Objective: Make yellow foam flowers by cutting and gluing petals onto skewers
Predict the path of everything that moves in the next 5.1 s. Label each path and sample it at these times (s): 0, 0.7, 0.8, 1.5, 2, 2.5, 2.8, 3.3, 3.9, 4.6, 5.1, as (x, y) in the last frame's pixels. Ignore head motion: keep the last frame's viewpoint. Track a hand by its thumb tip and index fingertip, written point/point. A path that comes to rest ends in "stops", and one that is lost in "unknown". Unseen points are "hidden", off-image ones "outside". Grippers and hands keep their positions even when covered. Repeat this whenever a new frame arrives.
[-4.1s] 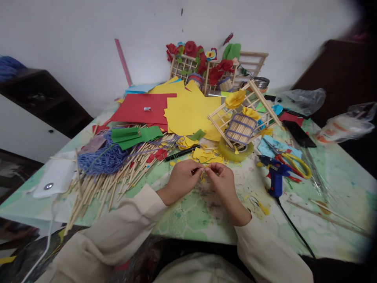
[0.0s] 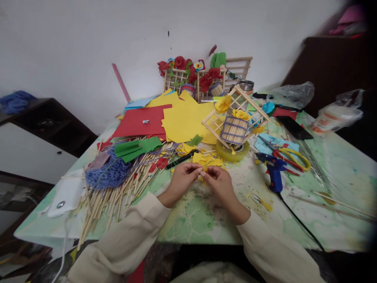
tiny yellow foam flower bud: (203, 170) (204, 169) (204, 169) (203, 169) (203, 169) (204, 170) (204, 170) (203, 171) (200, 168) (210, 161) (215, 164)
left hand: (204, 169)/(203, 168) (202, 170)/(203, 168) (202, 170)/(204, 168) (202, 169)/(205, 171) (201, 170)/(204, 173) (202, 171)/(203, 172) (202, 171)/(202, 173) (203, 172)/(202, 171) (201, 169)/(200, 167) (214, 163)/(211, 160) (218, 167)/(214, 163)
right hand: (201, 172)/(202, 173) (205, 171)/(204, 174) (205, 171)/(204, 174) (205, 171)/(204, 173) (204, 171)/(203, 173) (205, 171)/(204, 173) (205, 171)/(203, 172) (204, 171)/(203, 173) (205, 170)/(205, 172) (248, 180)/(247, 183) (262, 173)/(270, 172)

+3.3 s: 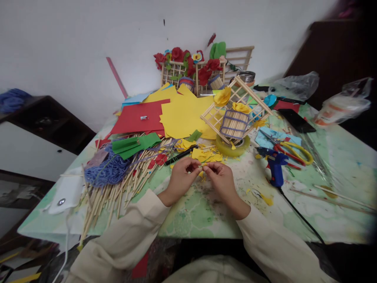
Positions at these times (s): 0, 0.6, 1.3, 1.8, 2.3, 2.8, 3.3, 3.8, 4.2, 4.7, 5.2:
blue hot glue gun: (274, 160) (274, 160) (274, 160) (276, 158) (285, 162) (237, 177) stops
tiny yellow foam flower bud: (203, 167) (199, 163) (210, 156) (214, 159) (210, 158) stops
left hand: (203, 168)/(201, 166) (200, 165)/(199, 162) (214, 158)/(211, 155) (218, 163)/(213, 158) (213, 161)/(210, 158) stops
right hand: (204, 167)/(203, 168) (204, 165)/(204, 167) (248, 175)/(247, 178) (263, 168)/(271, 166) (273, 166)/(275, 171) (232, 182)/(238, 185) (231, 180)/(237, 184) (230, 179)/(238, 183) (230, 179)/(238, 184) stops

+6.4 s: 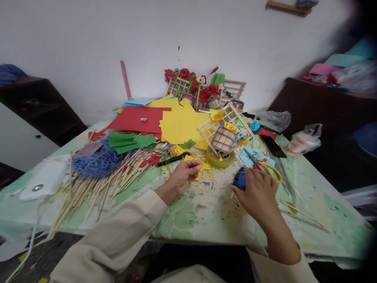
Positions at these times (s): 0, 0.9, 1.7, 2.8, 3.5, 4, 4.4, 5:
blue hot glue gun: (240, 178) (246, 187) stops
tiny yellow foam flower bud: hidden (195, 155) (195, 159) (200, 162) (187, 152) (191, 154) (194, 155) (195, 157)
left hand: (203, 167)/(200, 164) (194, 156)/(193, 154) (198, 159)/(195, 161) (198, 165)/(199, 163) (189, 152)/(188, 152) (191, 153)/(187, 162) (194, 156)/(196, 158) (197, 159)/(195, 160)
right hand: (233, 184)/(242, 169) (206, 167)/(202, 174) (198, 168)/(198, 174) (201, 167)/(196, 166) (207, 165)/(204, 170) (203, 168)/(200, 172) (197, 171)/(194, 174) (195, 173)/(193, 177)

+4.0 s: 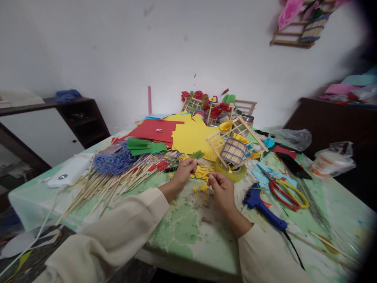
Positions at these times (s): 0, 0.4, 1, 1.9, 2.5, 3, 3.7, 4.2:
tiny yellow foam flower bud: (198, 159) (201, 160) (201, 162) (201, 163) (202, 161) (199, 162) (209, 171) (211, 173)
left hand: (198, 158)/(194, 168) (201, 161)/(203, 164) (204, 164)/(202, 165) (203, 165)/(199, 166) (203, 163)/(202, 165) (202, 162)/(198, 165) (209, 174)/(209, 170) (211, 177)/(214, 173)
right hand: (209, 175)/(206, 180) (204, 177)/(200, 181) (201, 179)/(199, 184) (200, 183)/(199, 187) (200, 181)/(199, 188) (199, 183)/(198, 187) (211, 173)/(210, 177) (213, 172)/(212, 178)

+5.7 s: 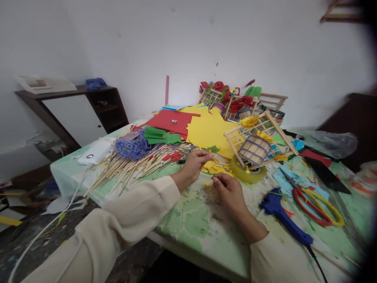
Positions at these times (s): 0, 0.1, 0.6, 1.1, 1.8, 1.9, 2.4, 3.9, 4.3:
tiny yellow foam flower bud: (213, 156) (212, 152) (206, 147) (216, 157) (228, 172) (227, 173) (192, 133) (177, 139) hidden
yellow foam scrap: hidden hidden hidden hidden (199, 152) (199, 152) (199, 152) hidden (218, 145)
left hand: (216, 155)/(210, 155) (215, 153)/(209, 154) (209, 147)/(204, 149) (218, 157)/(213, 158) (230, 176)/(229, 180) (229, 176)/(229, 178) (194, 132)/(194, 135) (179, 145)/(180, 147) unknown
right hand: (213, 178)/(212, 182) (213, 178)/(212, 182) (215, 178)/(213, 182) (215, 178)/(213, 184) (229, 170)/(223, 173) (228, 171)/(222, 175) (227, 173)/(223, 171) (199, 151)/(202, 153) (225, 145)/(224, 152)

